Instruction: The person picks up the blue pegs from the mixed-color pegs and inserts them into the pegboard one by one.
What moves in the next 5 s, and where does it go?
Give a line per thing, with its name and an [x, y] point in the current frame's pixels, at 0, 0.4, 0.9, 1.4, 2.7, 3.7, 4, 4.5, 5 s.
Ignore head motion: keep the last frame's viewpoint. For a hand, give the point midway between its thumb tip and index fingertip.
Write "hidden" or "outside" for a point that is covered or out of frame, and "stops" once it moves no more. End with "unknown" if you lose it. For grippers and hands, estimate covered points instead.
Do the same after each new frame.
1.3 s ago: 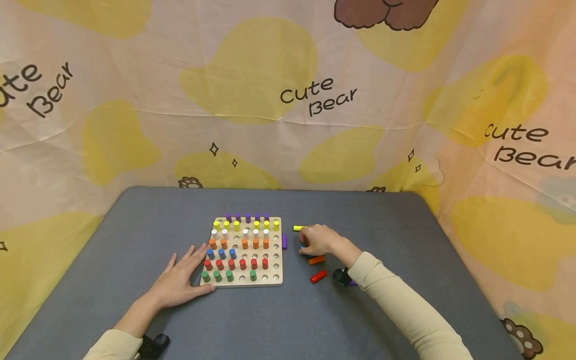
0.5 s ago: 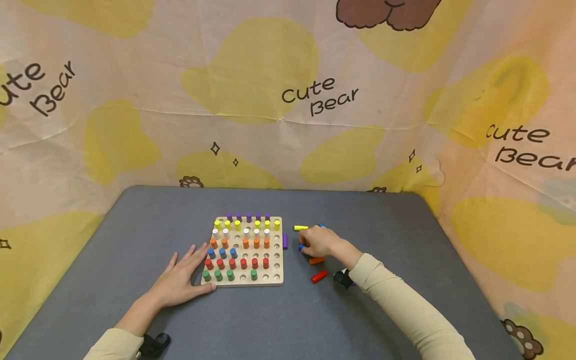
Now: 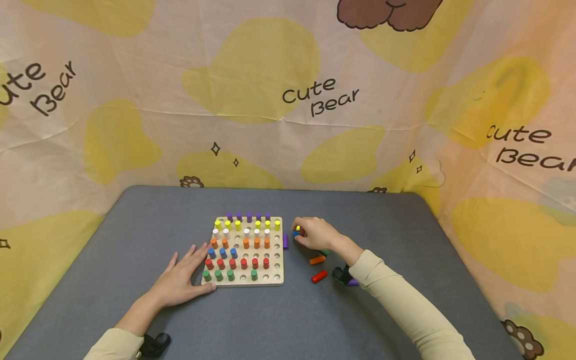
blue peg: [296, 234] [285, 223] [270, 228] [254, 237] [243, 248] [244, 253] stops
right hand: [291, 235] [280, 227] [264, 230] [248, 239] [237, 249] [238, 252] [239, 253] [238, 253] [240, 248]

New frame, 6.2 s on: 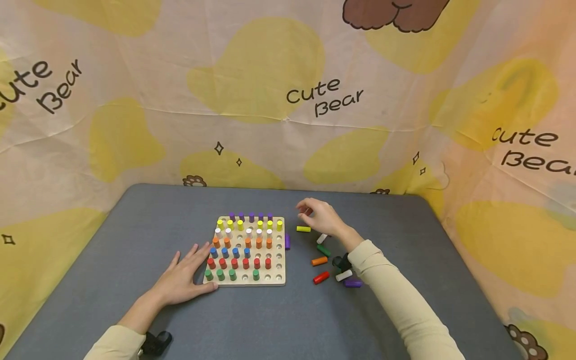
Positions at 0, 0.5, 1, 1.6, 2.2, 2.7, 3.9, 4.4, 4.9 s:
blue peg: [327, 231] [327, 231] [325, 228] [325, 227] [321, 222] [310, 217] [280, 231] [264, 241] [258, 248]
right hand: [295, 213] [313, 216] [321, 225] [322, 228] [317, 221] [305, 219] [274, 231] [258, 242] [253, 250]

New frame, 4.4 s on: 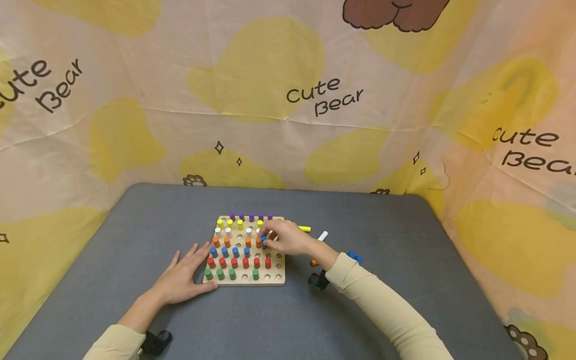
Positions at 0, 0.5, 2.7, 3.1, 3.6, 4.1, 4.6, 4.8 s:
blue peg: [264, 241] [258, 248] stops
right hand: [258, 242] [252, 249] [273, 243] [290, 238] [320, 235] [339, 243] [344, 255] [345, 258]

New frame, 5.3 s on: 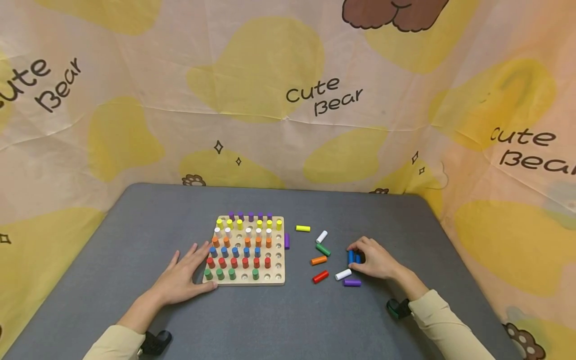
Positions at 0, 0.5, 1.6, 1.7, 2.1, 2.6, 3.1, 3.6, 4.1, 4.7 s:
blue peg: [350, 257] [348, 248] [331, 233] [327, 234] [314, 235] [300, 234] [284, 237] [272, 245] [268, 249] [268, 252]
right hand: [345, 260] [343, 250] [325, 236] [322, 236] [310, 237] [294, 236] [279, 239] [267, 246] [264, 251] [264, 252]

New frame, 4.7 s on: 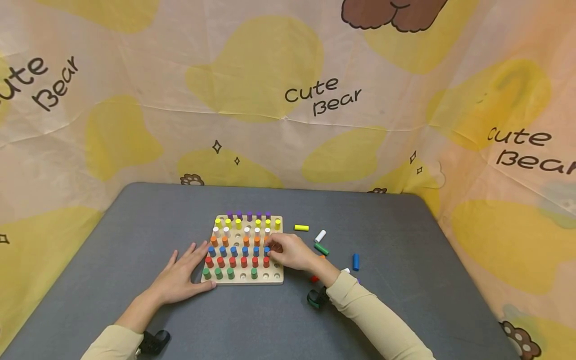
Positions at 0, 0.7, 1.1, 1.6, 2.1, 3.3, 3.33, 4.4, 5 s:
blue peg: [356, 262] [356, 262] [356, 262] [356, 262] [356, 262] [353, 255] [352, 254] [328, 238] [308, 239]
right hand: [263, 252] [282, 242] [311, 231] [336, 236] [349, 249] [348, 259] [347, 258] [322, 241] [302, 241]

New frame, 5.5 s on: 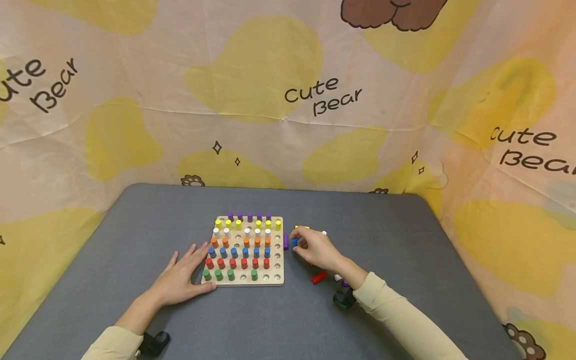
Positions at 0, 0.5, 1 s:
blue peg: [294, 243] [282, 246] [279, 248]
right hand: [289, 245] [276, 248] [273, 251]

